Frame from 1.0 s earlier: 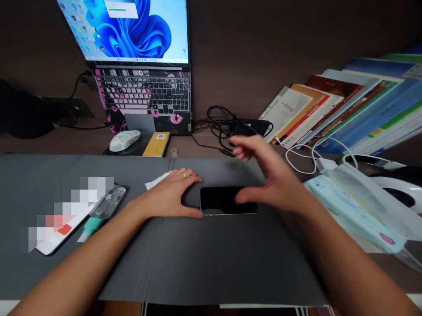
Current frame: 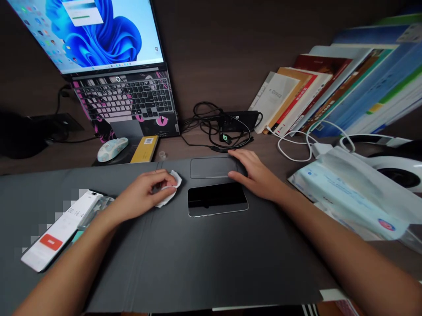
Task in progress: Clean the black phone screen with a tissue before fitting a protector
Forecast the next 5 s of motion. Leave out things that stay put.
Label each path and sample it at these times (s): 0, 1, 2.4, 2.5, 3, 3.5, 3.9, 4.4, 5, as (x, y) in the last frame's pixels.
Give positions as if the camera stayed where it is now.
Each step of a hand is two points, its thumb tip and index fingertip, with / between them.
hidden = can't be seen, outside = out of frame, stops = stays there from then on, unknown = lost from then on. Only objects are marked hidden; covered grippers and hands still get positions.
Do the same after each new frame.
white tissue: (169, 189) (203, 203) (191, 213) (195, 215) (245, 205) (213, 197) (178, 209) (167, 221) (167, 221)
left hand: (176, 187)/(176, 190) (212, 251)/(221, 202) (200, 266)/(205, 211) (204, 275)/(208, 214) (264, 260)/(255, 201) (223, 235)/(229, 194) (185, 238)/(196, 208) (192, 180)/(193, 168) (204, 190)/(200, 156)
right hand: (228, 174)/(226, 152) (231, 172)/(225, 153) (232, 172)/(226, 155) (232, 172)/(225, 156) (234, 169)/(226, 155) (237, 168)/(226, 155) (230, 173)/(226, 154) (229, 177)/(224, 149) (231, 181)/(225, 150)

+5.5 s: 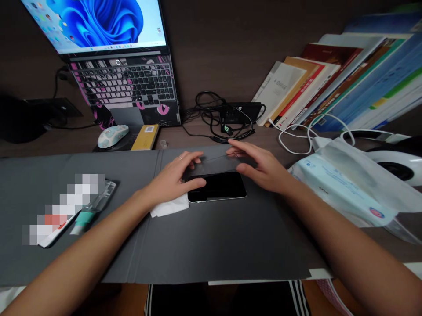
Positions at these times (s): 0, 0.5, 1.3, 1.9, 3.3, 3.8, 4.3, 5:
clear glass screen protector: (218, 163) (206, 173) (219, 182) (220, 180) (289, 215) (217, 186) (212, 187) (211, 185)
left hand: (207, 179)/(206, 155) (189, 156)/(210, 171) (198, 204)/(201, 170) (200, 198)/(203, 168) (206, 210)/(226, 219) (193, 196)/(197, 164) (195, 201)/(198, 175) (194, 198)/(197, 177)
right hand: (235, 167)/(226, 140) (229, 182)/(223, 146) (233, 197)/(224, 169) (230, 192)/(219, 157) (263, 271)/(214, 188) (220, 203)/(211, 171) (214, 202)/(204, 176) (214, 199)/(206, 174)

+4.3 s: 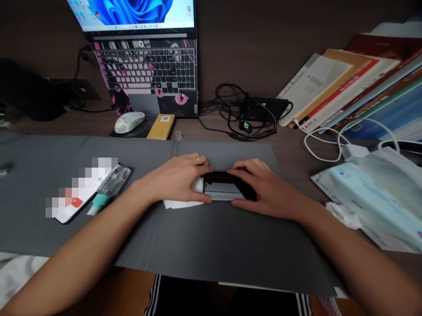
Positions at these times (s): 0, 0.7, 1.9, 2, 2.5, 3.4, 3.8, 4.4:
clear glass screen protector: (229, 186) (228, 185) (232, 185) (234, 185) (235, 185) (230, 185) (230, 185) (257, 188)
right hand: (232, 203)/(223, 174) (232, 200)/(224, 172) (245, 189)/(231, 165) (263, 167)/(242, 159) (252, 162)/(250, 176) (221, 200)/(209, 189) (234, 187)/(221, 188) (263, 182)/(254, 190)

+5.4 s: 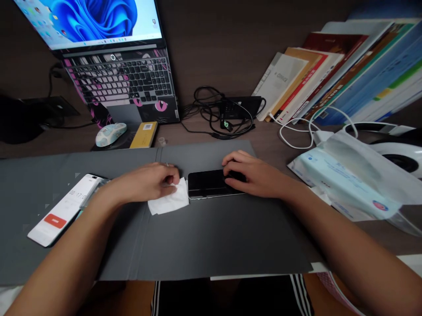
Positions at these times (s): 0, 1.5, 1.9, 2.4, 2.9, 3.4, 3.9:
white tissue: (169, 197) (208, 180) (206, 178) (209, 180) (212, 180) stops
left hand: (174, 186)/(174, 185) (222, 229)/(229, 184) (221, 224)/(226, 180) (223, 227)/(231, 183) (227, 234)/(233, 184) (221, 220)/(228, 181) (225, 223)/(231, 184)
right hand: (227, 180)/(227, 179) (231, 189)/(224, 168) (230, 168)/(225, 168) (231, 165)/(225, 167) (230, 166)/(224, 166) (240, 198)/(227, 170) (239, 197)/(227, 171)

